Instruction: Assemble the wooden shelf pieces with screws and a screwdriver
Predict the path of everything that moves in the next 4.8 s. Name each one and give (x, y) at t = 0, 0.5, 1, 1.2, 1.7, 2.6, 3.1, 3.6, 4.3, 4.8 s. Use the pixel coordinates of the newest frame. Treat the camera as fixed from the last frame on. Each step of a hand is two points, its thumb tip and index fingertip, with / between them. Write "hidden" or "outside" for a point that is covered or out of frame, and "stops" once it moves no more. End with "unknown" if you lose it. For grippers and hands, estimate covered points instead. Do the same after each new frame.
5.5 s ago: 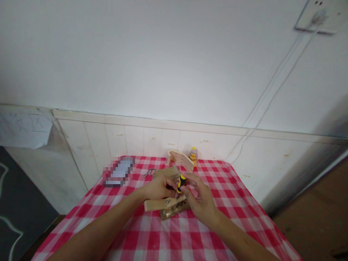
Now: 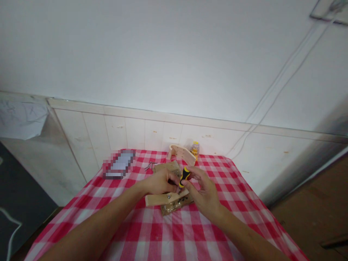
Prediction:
yellow and black stubby screwdriver: (184, 177) (186, 176) (186, 178) (184, 178) (184, 177) (183, 183) stops
wooden shelf piece with metal fittings: (166, 198) (166, 197) (166, 197) (166, 197) (167, 196) (165, 209) stops
left hand: (179, 192)/(181, 193) (180, 192)/(181, 194) (179, 192)/(182, 194) (178, 192)/(182, 193) (178, 192)/(180, 191) (181, 200)/(182, 201) (179, 200)/(182, 202) (180, 200)/(183, 203) (178, 199)/(181, 201) (178, 199)/(181, 201)
right hand: (185, 179)/(185, 167) (183, 180)/(185, 168) (187, 181)/(186, 169) (186, 181)/(185, 170) (186, 180)/(186, 168) (185, 187)/(184, 172) (185, 187)/(184, 172) (188, 191)/(188, 175) (186, 189)/(186, 173) (184, 188)/(184, 175)

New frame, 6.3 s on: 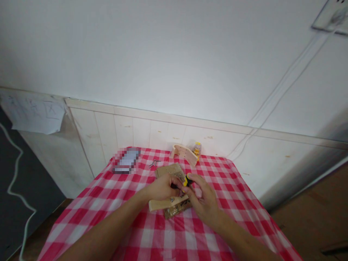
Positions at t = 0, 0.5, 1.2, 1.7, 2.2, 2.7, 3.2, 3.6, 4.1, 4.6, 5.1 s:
yellow and black stubby screwdriver: (187, 181) (188, 181) (188, 180) (184, 185) (181, 185) (180, 187) (179, 186) (179, 188) (181, 187) (180, 189) (180, 189)
left hand: (183, 195)/(184, 197) (181, 195)/(185, 196) (183, 195)/(185, 197) (182, 193)/(185, 195) (178, 189)/(180, 188) (175, 201)/(178, 198) stops
right hand: (188, 187)/(188, 175) (188, 186)/(190, 173) (186, 184)/(188, 173) (184, 190)/(187, 177) (181, 189)/(185, 176) (182, 192)/(183, 179) (182, 191)/(183, 178) (181, 193)/(182, 181) stops

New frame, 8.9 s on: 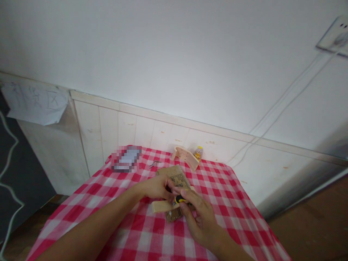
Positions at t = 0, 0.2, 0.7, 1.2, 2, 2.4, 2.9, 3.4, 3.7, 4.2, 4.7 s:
yellow and black stubby screwdriver: (181, 199) (181, 195) (182, 193) stops
right hand: (185, 202)/(181, 191) (184, 200)/(182, 187) (182, 197)/(183, 183) (181, 198)/(183, 184) (185, 199)/(182, 185) (183, 196)/(184, 182) stops

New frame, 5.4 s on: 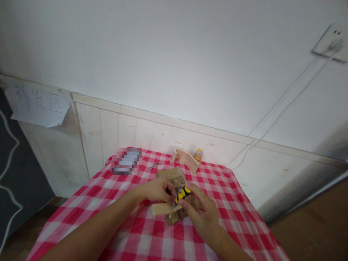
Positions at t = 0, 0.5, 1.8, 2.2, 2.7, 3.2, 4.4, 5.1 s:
right hand: (181, 199)/(184, 184) (184, 201)/(183, 187) (179, 201)/(181, 188) (185, 204)/(180, 192) (182, 200)/(180, 189) (181, 198)/(180, 186) stops

